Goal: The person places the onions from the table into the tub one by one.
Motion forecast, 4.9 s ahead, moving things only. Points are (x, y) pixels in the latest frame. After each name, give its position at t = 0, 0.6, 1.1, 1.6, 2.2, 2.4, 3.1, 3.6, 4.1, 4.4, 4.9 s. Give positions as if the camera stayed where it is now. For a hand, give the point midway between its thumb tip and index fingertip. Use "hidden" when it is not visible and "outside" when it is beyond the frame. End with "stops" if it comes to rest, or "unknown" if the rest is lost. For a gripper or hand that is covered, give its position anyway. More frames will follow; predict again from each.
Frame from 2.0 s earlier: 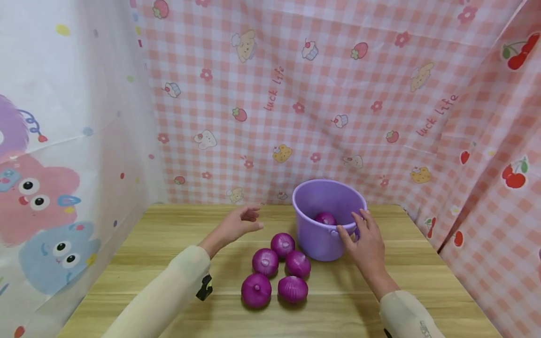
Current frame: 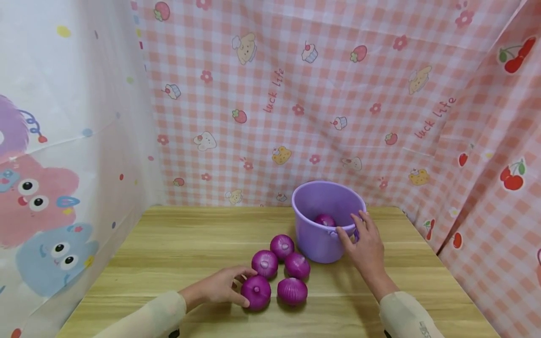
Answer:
purple onion: (255, 293) (255, 293) (255, 291) (254, 281) (257, 265) (258, 260) (265, 242) (270, 230) (275, 217) (276, 208) (283, 196)
left hand: (254, 282) (256, 283) (256, 281) (255, 271) (257, 255) (258, 251) (264, 235) (269, 222) (273, 211) (275, 202) (281, 190)

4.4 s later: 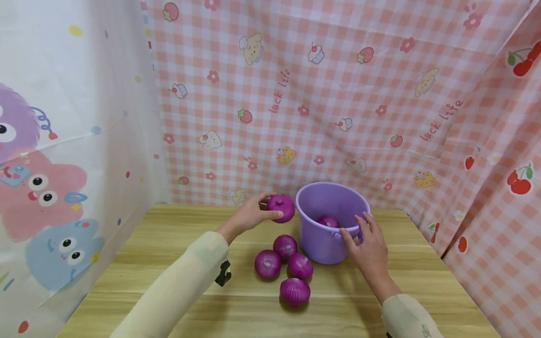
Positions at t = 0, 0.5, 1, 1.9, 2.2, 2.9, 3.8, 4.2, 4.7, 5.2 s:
purple onion: (281, 208) (287, 196) (301, 188) (325, 195) hidden hidden hidden hidden hidden hidden
left hand: (279, 202) (285, 191) (298, 183) (320, 189) (318, 189) (304, 187) (282, 197) (275, 205) (270, 218) (268, 233)

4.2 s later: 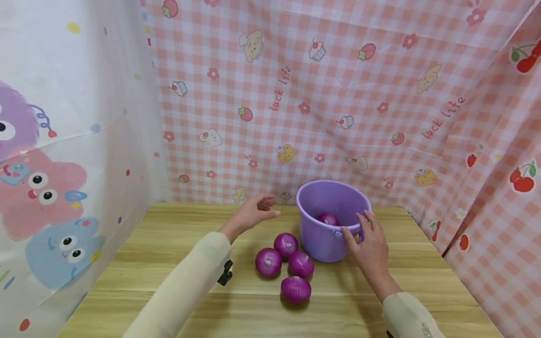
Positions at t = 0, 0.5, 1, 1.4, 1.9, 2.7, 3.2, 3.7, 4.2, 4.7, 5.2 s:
purple onion: (268, 263) (268, 263) (268, 263) (268, 263) (268, 263) (267, 262) (266, 262) (269, 263) (270, 264) (267, 259) (266, 252)
left hand: (276, 203) (271, 217) (268, 231) (265, 240) (266, 249) (267, 253) (266, 255) (268, 256) (268, 257) (266, 251) (265, 244)

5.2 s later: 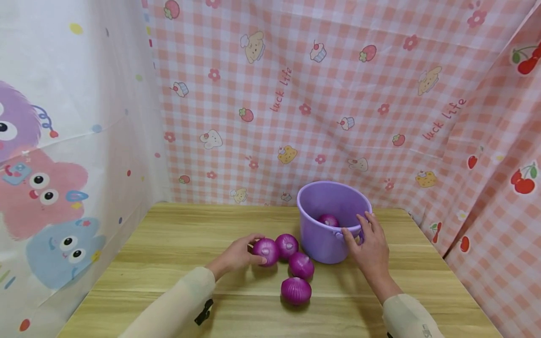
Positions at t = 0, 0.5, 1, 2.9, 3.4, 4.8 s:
purple onion: (266, 253) (266, 246) (268, 241) (284, 205) (293, 195) (316, 215)
left hand: (265, 245) (265, 238) (266, 233) (282, 200) (291, 190) (310, 184)

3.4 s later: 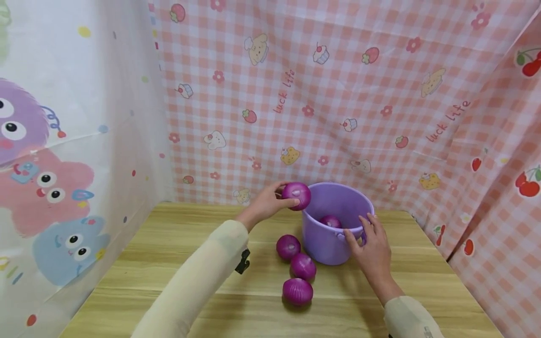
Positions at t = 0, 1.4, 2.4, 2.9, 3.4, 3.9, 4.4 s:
purple onion: (296, 196) (318, 216) stops
left hand: (293, 191) (312, 185) (287, 193) (281, 205) (281, 217) (282, 229) (282, 235)

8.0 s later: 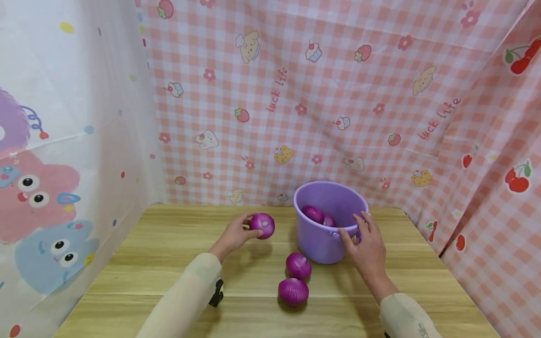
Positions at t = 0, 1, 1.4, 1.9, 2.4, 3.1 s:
purple onion: (262, 226) (260, 211) (263, 204) (272, 197) (285, 192) (310, 194)
left hand: (260, 220) (257, 206) (260, 199) (269, 193) (282, 188) (305, 189)

